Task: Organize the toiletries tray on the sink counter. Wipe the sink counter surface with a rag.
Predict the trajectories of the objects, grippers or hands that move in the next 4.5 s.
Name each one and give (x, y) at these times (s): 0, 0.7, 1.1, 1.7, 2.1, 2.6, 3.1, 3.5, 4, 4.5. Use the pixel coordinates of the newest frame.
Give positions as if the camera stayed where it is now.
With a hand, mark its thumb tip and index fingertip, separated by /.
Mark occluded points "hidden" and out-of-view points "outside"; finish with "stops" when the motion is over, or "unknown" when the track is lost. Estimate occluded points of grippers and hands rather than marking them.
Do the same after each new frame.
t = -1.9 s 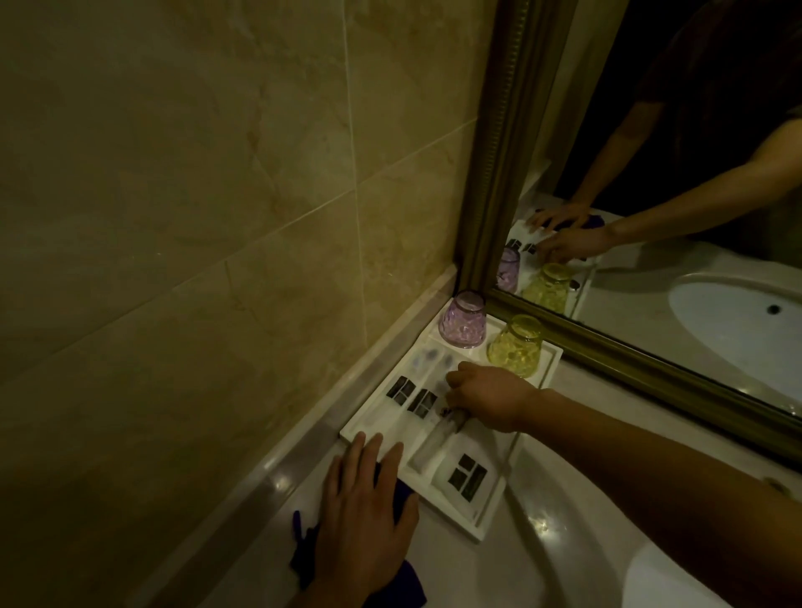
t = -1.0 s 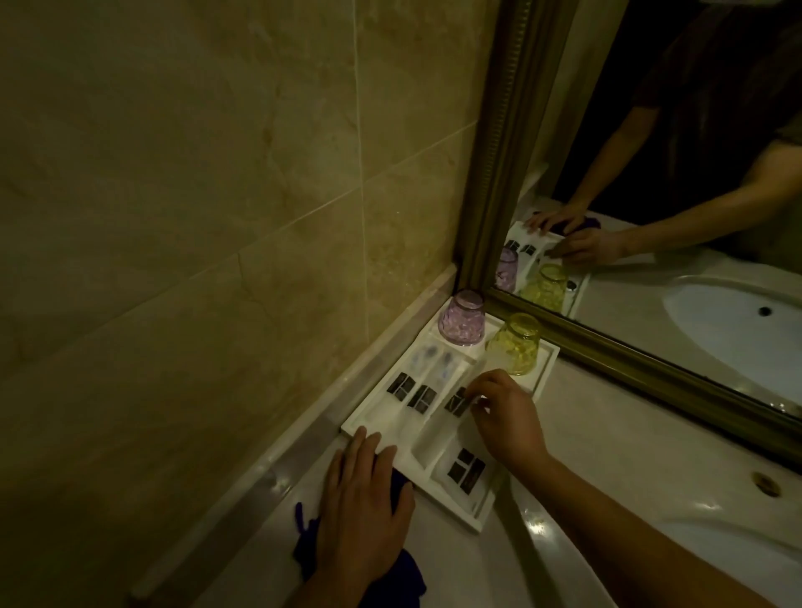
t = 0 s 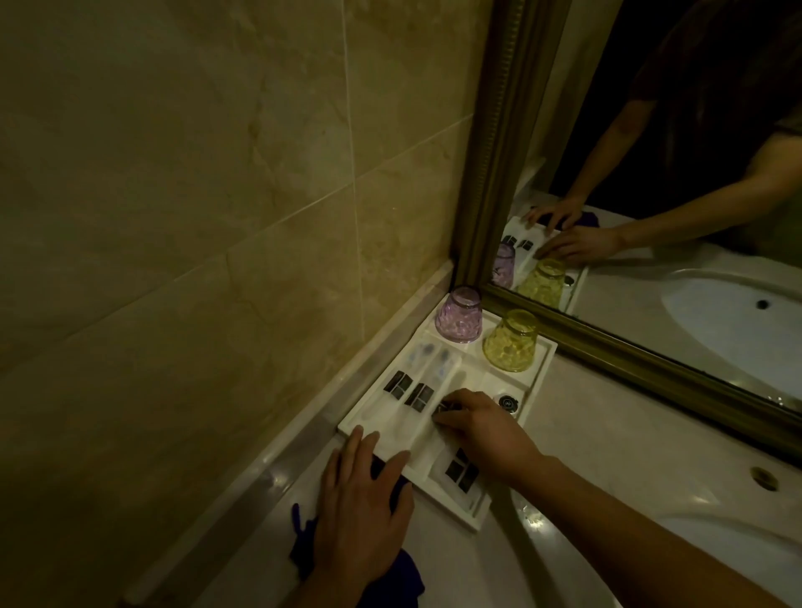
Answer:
purple rag: (373, 559) (373, 559) (373, 559) (373, 559) (373, 559) (373, 559) (373, 559) (359, 555) (469, 545) outside
left hand: (404, 483)/(403, 448) (406, 482)/(393, 439) (411, 485)/(397, 436) (407, 505)/(393, 449) (407, 518)/(395, 462) (408, 515)/(397, 460) (370, 528)/(360, 475) (379, 538)/(347, 531) (357, 563)/(369, 538) outside
right hand: (444, 426)/(431, 410) (493, 407)/(479, 395) (486, 411)/(481, 391) (519, 450)/(514, 428) (500, 431)/(495, 429) (459, 493)/(447, 477) (459, 490)/(451, 472) outside/(370, 532) (505, 577)/(496, 561) outside

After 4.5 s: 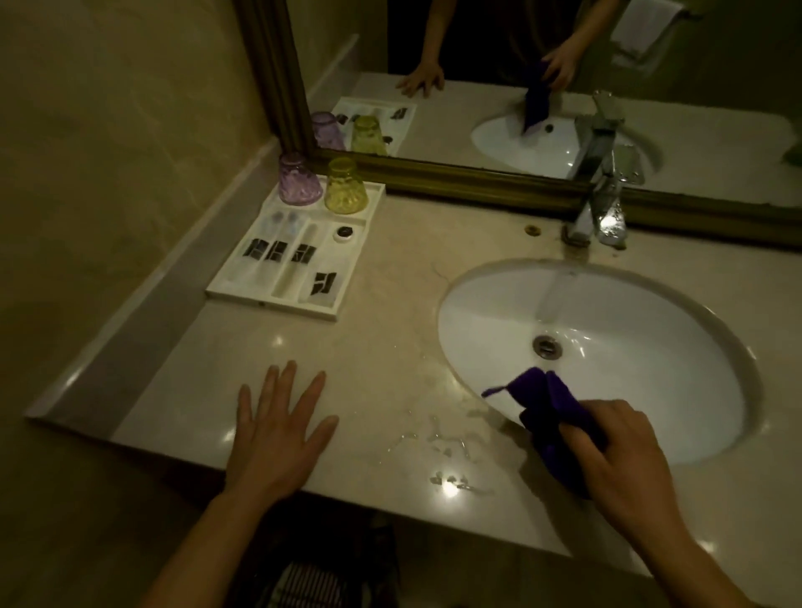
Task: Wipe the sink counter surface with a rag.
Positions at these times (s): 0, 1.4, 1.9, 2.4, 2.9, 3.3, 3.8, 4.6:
purple rag: (555, 424) (480, 415) (459, 422) (545, 449) (418, 438) (406, 448) (472, 412) (386, 424)
left hand: (330, 416)/(317, 369) (316, 409)/(317, 366) (315, 405)/(316, 365) (314, 407)/(318, 369) (313, 402)/(315, 364) stops
right hand: (567, 425)/(565, 415) (462, 429)/(482, 392) (402, 457)/(436, 419) (561, 440)/(565, 416) (403, 445)/(420, 402) (389, 466)/(410, 420) (455, 432)/(475, 396) (372, 445)/(388, 403)

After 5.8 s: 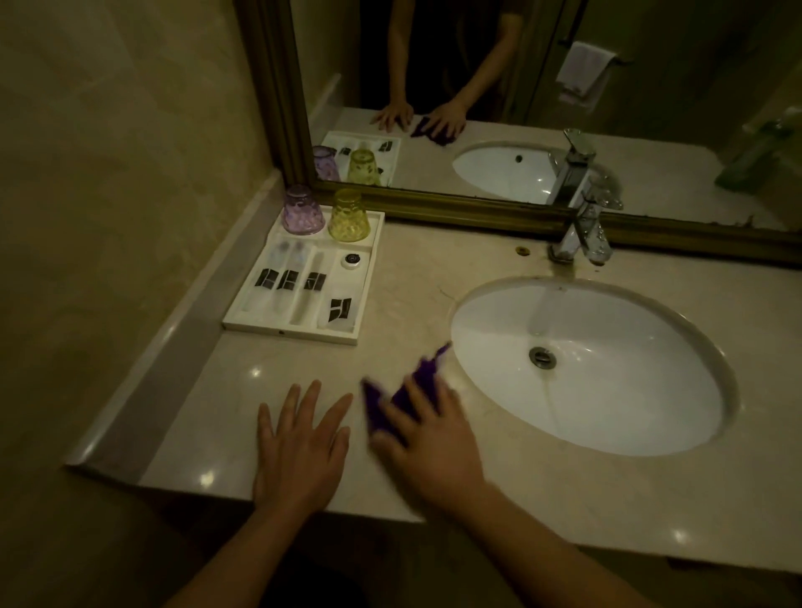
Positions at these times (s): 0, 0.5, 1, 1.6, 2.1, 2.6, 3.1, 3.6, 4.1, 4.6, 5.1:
purple rag: (403, 396) (420, 331) (419, 306) (436, 390) (535, 417) (644, 451) (460, 385) (388, 378) (292, 415) (398, 379) (444, 424)
left hand: (344, 424)/(345, 386) (342, 426)/(336, 389) (339, 421)/(334, 397) (342, 425)/(332, 402) (357, 434)/(354, 393) (362, 439)/(359, 397) (356, 437)/(355, 396) (267, 427)/(244, 394) (252, 432)/(243, 401) (311, 425)/(295, 391) (327, 424)/(316, 394)
right hand: (379, 428)/(384, 392) (399, 344)/(402, 325) (407, 317)/(409, 300) (413, 410)/(419, 391) (510, 431)/(514, 410) (615, 455)/(620, 439) (449, 405)/(449, 379) (376, 410)/(370, 386) (294, 448)/(279, 425) (400, 410)/(387, 387) (439, 450)/(438, 423)

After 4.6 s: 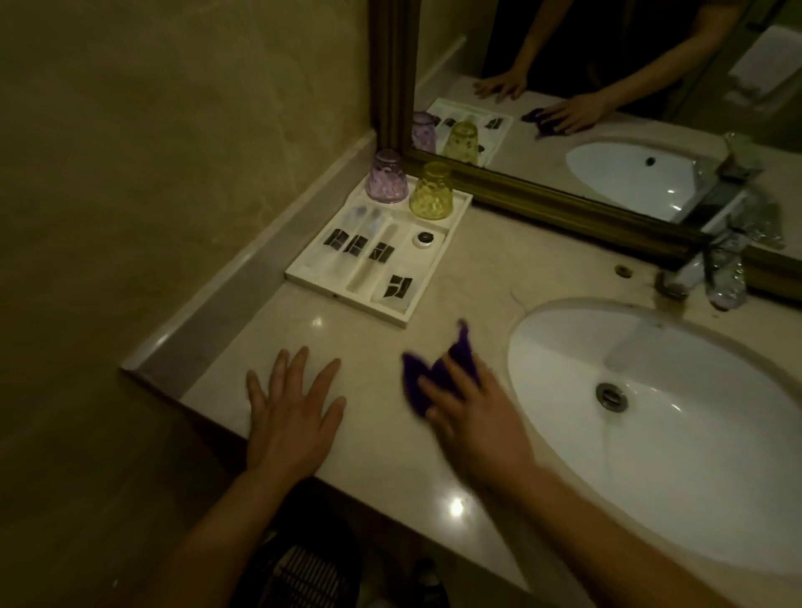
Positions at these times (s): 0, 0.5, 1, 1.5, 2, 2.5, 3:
purple rag: (437, 377) (474, 441) outside (467, 459) (474, 332) (562, 471) (336, 381)
left hand: (338, 397)/(333, 358) (353, 402)/(352, 368) (394, 430)/(404, 393) (393, 424)/(400, 394) (381, 417)/(387, 385) (372, 416)/(378, 380) (280, 394)/(272, 355)
right hand: (431, 411)/(425, 382) (460, 467)/(468, 437) (765, 594)/(781, 572) (439, 495)/(457, 463) (459, 350)/(464, 328) (538, 496)/(546, 470) (331, 416)/(323, 385)

